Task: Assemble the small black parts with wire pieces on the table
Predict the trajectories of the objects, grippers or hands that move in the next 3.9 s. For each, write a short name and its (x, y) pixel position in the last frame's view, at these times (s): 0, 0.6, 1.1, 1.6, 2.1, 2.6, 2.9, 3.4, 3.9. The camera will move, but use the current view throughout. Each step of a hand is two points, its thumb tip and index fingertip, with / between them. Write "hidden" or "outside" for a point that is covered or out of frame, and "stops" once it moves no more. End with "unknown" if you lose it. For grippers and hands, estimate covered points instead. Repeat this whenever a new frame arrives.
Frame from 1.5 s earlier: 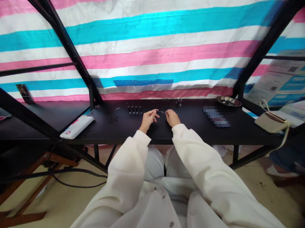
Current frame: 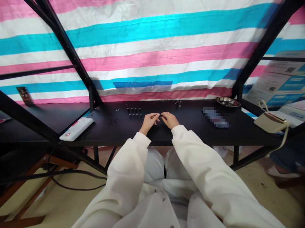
small black cylindrical part with silver end: (160, 115) (149, 109) (144, 110) stops
left hand: (160, 115)/(160, 115) (151, 112)/(150, 113) (146, 114)/(145, 115) (146, 114)/(144, 114) (151, 116)/(148, 117) (162, 115)/(159, 120) (164, 116)/(161, 123) stops
right hand: (162, 117)/(160, 116) (162, 118)/(160, 115) (162, 118)/(160, 116) (163, 118)/(160, 116) (163, 117)/(161, 115) (177, 110)/(178, 107) (181, 110)/(181, 108) (178, 108)/(180, 106) (178, 105)/(178, 105)

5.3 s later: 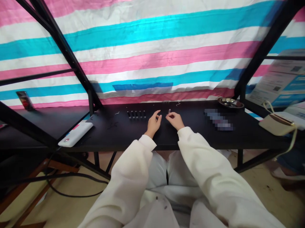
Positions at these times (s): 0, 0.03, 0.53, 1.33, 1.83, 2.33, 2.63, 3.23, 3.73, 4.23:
small black cylindrical part with silver end: (169, 112) (169, 113) (164, 117) (161, 115) (161, 116) (162, 117) (162, 117) stops

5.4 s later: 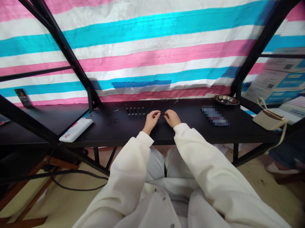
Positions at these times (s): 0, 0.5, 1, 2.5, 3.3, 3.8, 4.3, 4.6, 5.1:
small black cylindrical part with silver end: (159, 114) (159, 112) (151, 109) (147, 111) (147, 111) (147, 111) (146, 109) (156, 109) (161, 114)
left hand: (160, 114)/(160, 112) (161, 113)/(160, 110) (155, 112)/(153, 113) (155, 119)/(154, 121) (155, 118)/(154, 121) (147, 114)/(145, 113) (148, 110)/(146, 106) (154, 110)/(153, 109) (161, 114)/(160, 113)

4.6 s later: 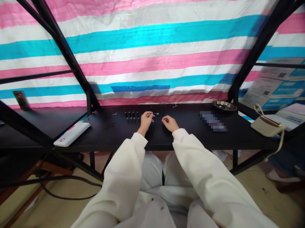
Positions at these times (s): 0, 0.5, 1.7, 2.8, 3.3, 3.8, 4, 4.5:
small black cylindrical part with silver end: (154, 114) (160, 119) (159, 119) (159, 119) (159, 120) (160, 120) (165, 115) (175, 107)
left hand: (152, 115)/(152, 114) (159, 119)/(158, 118) (155, 116)/(155, 124) (159, 118)/(158, 119) (160, 119)/(159, 121) (155, 117)/(155, 119) (155, 120)/(156, 121) (159, 124)/(161, 124)
right hand: (162, 120)/(162, 120) (163, 117)/(164, 118) (162, 117)/(163, 119) (161, 120)/(162, 120) (157, 125)/(159, 124) (157, 125)/(160, 126) (162, 120)/(165, 121) (176, 110)/(177, 110)

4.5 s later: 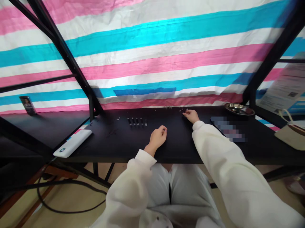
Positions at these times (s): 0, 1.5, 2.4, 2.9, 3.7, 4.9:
small black cylindrical part with silver end: (145, 122) (145, 122) (173, 124) (170, 128) (168, 125) (166, 127)
left hand: (165, 131)/(167, 131) (157, 128)/(154, 125) (171, 129)/(170, 130) (168, 127)/(168, 128) (164, 124)/(164, 124) unknown
right hand: (183, 114)/(184, 114) (185, 120)/(186, 119) (169, 125)/(170, 126) (170, 129)/(167, 126) (172, 124)/(172, 125) (170, 125)/(171, 126)

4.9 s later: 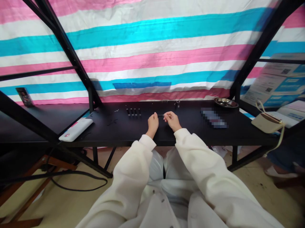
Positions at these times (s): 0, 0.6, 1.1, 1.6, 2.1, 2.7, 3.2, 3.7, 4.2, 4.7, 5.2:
small black cylindrical part with silver end: (161, 115) (161, 115) (161, 116) (162, 115) (164, 117) (178, 105) stops
right hand: (164, 114)/(165, 116) (165, 114)/(166, 114) (163, 118)/(163, 118) (163, 118)/(162, 118) (161, 120)/(163, 120) (177, 107)/(178, 108) (176, 107)/(177, 108) (178, 109)/(178, 109) (179, 110)/(180, 109) (169, 114)/(170, 115) (164, 112)/(165, 114)

